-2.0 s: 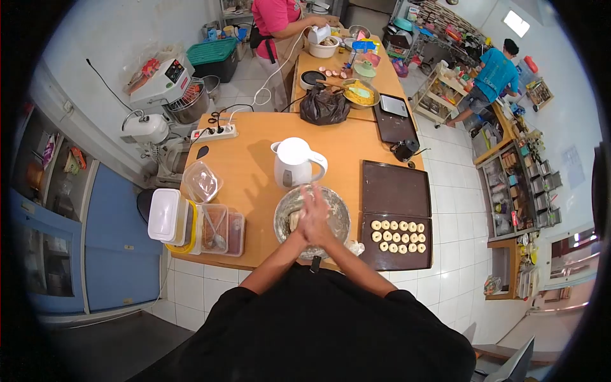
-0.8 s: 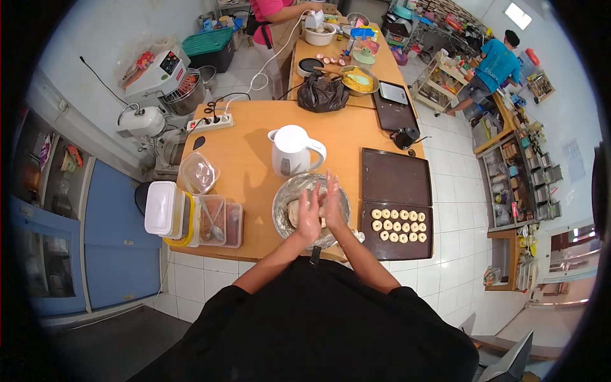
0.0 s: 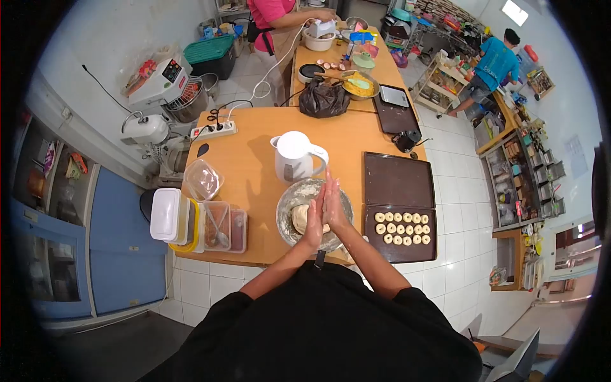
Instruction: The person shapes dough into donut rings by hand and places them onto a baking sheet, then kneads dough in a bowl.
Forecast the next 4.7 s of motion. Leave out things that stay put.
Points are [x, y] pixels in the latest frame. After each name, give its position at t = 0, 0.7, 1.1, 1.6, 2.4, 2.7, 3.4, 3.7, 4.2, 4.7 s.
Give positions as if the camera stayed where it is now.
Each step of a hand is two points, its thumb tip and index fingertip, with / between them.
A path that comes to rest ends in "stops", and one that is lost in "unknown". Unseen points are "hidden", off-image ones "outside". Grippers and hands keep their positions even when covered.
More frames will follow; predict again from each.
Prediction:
small piece of dough: hidden hidden hidden hidden hidden hidden [328, 213] [314, 210] [305, 205] [300, 205]
left hand: [309, 194]/[322, 179] [293, 186]/[313, 169] [294, 187]/[309, 170] [308, 185]/[320, 175] [303, 180]/[314, 167] [310, 189]/[323, 172] [312, 193]/[324, 168] [297, 181]/[313, 181] [287, 178]/[301, 189] [278, 178]/[307, 169]
right hand: [331, 181]/[324, 169] [326, 187]/[323, 168] [318, 183]/[324, 167] [338, 182]/[336, 164] [342, 185]/[337, 161] [345, 180]/[334, 159] [354, 177]/[340, 160] [351, 182]/[331, 160] [358, 185]/[334, 175] [319, 207]/[320, 193]

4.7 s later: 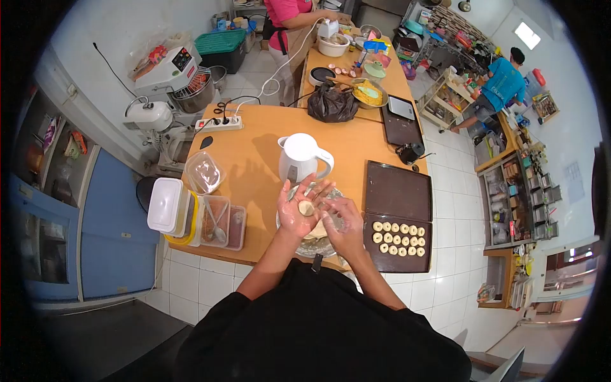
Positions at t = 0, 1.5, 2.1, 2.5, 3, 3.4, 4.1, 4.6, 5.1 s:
small piece of dough: [305, 208] [306, 215] [306, 213] [308, 216] [309, 218] [311, 220] [312, 220] [315, 224] [308, 217]
left hand: [286, 179]/[315, 172] [279, 179]/[323, 168] [277, 182]/[320, 169] [280, 182]/[324, 169] [281, 183]/[325, 171] [285, 183]/[327, 174] [288, 184]/[327, 179] [293, 185]/[330, 183] [280, 183]/[321, 174]
right hand: [325, 212]/[328, 198] [312, 228]/[313, 204] [306, 239]/[304, 215] [312, 239]/[312, 220] [311, 237]/[312, 216] [312, 233]/[315, 210] [317, 233]/[316, 208] [314, 231]/[314, 209] [312, 235]/[314, 217]

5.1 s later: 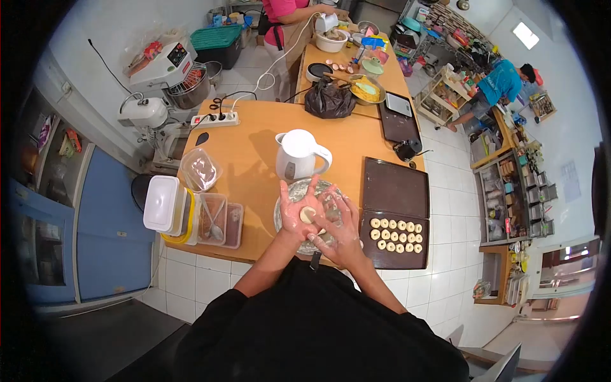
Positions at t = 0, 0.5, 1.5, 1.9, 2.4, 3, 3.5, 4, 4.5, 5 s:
right hand: [312, 233]/[314, 215] [310, 241]/[309, 221] [309, 236]/[311, 212] [308, 239]/[310, 211] [304, 244]/[307, 215] [303, 239]/[315, 206] [305, 230]/[313, 200] [307, 232]/[314, 204] [308, 238]/[312, 214] [310, 238]/[316, 212]

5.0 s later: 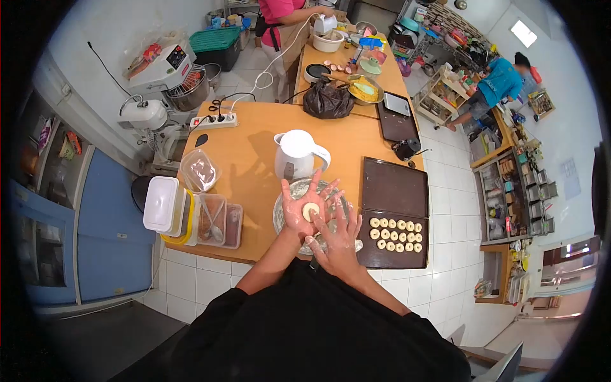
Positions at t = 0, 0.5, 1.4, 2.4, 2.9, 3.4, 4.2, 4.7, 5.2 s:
left hand: [280, 178]/[322, 167] [278, 179]/[320, 167] [279, 177]/[322, 166] [268, 190]/[321, 162] [273, 183]/[318, 172] [278, 187]/[327, 180] [281, 190]/[328, 185] [283, 192]/[329, 189] [279, 189]/[325, 183]
right hand: [309, 237]/[315, 211] [308, 235]/[318, 207] [313, 236]/[313, 218] [309, 250]/[311, 215] [320, 250]/[310, 215] [320, 246]/[315, 220] [319, 239]/[313, 217] stops

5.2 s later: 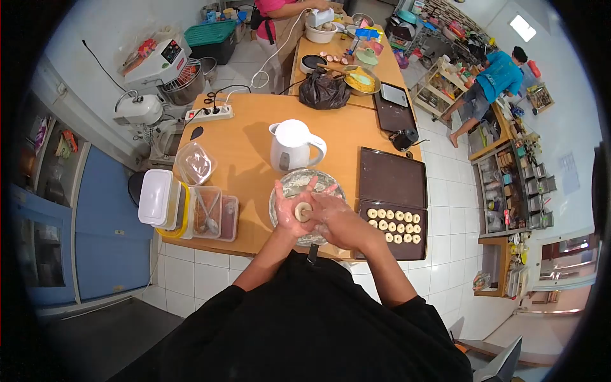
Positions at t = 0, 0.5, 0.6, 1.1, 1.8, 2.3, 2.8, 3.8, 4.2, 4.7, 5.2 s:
small piece of dough: [303, 212] [301, 212] [303, 215] [312, 216] [312, 206] [313, 204] [316, 203] [320, 203] stops
left hand: [274, 178]/[320, 172] [274, 179]/[313, 175] [277, 179]/[314, 177] [287, 176]/[323, 182] [310, 212]/[306, 189] [312, 207]/[307, 188] [313, 208]/[311, 195] [313, 201]/[322, 199] [311, 199]/[322, 196] [315, 200]/[320, 198] [319, 202]/[323, 199]
right hand: [318, 227]/[309, 211] [309, 214]/[308, 200] [310, 217]/[309, 204] [317, 216]/[317, 208] [321, 206]/[318, 195] [322, 201]/[317, 191] [324, 201]/[320, 191] [328, 195]/[323, 191] stops

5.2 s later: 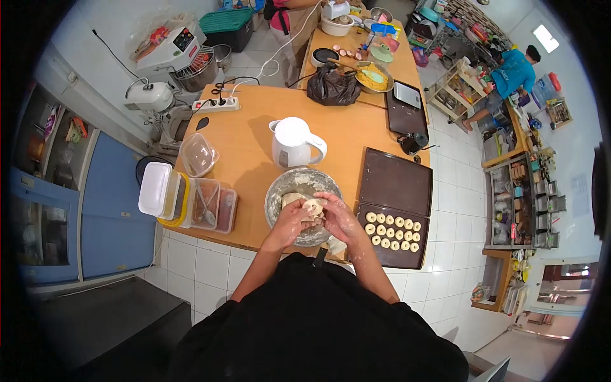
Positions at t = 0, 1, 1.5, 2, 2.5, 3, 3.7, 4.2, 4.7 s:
small piece of dough: [312, 207] [308, 205] [312, 206] [321, 208] [349, 217] [377, 231] [369, 239] stops
left hand: [309, 206]/[314, 203] [302, 203]/[307, 201] [304, 203]/[308, 202] [314, 205]/[317, 205] [342, 215]/[343, 212] [373, 228]/[373, 226] [366, 236]/[365, 239] [362, 234]/[360, 235] [363, 234]/[360, 235]
right hand: [321, 201]/[317, 192] [314, 206]/[313, 195] [321, 205]/[317, 197] [328, 207]/[327, 201] [358, 217]/[357, 212] [384, 233]/[383, 230] [375, 239]/[377, 237] stops

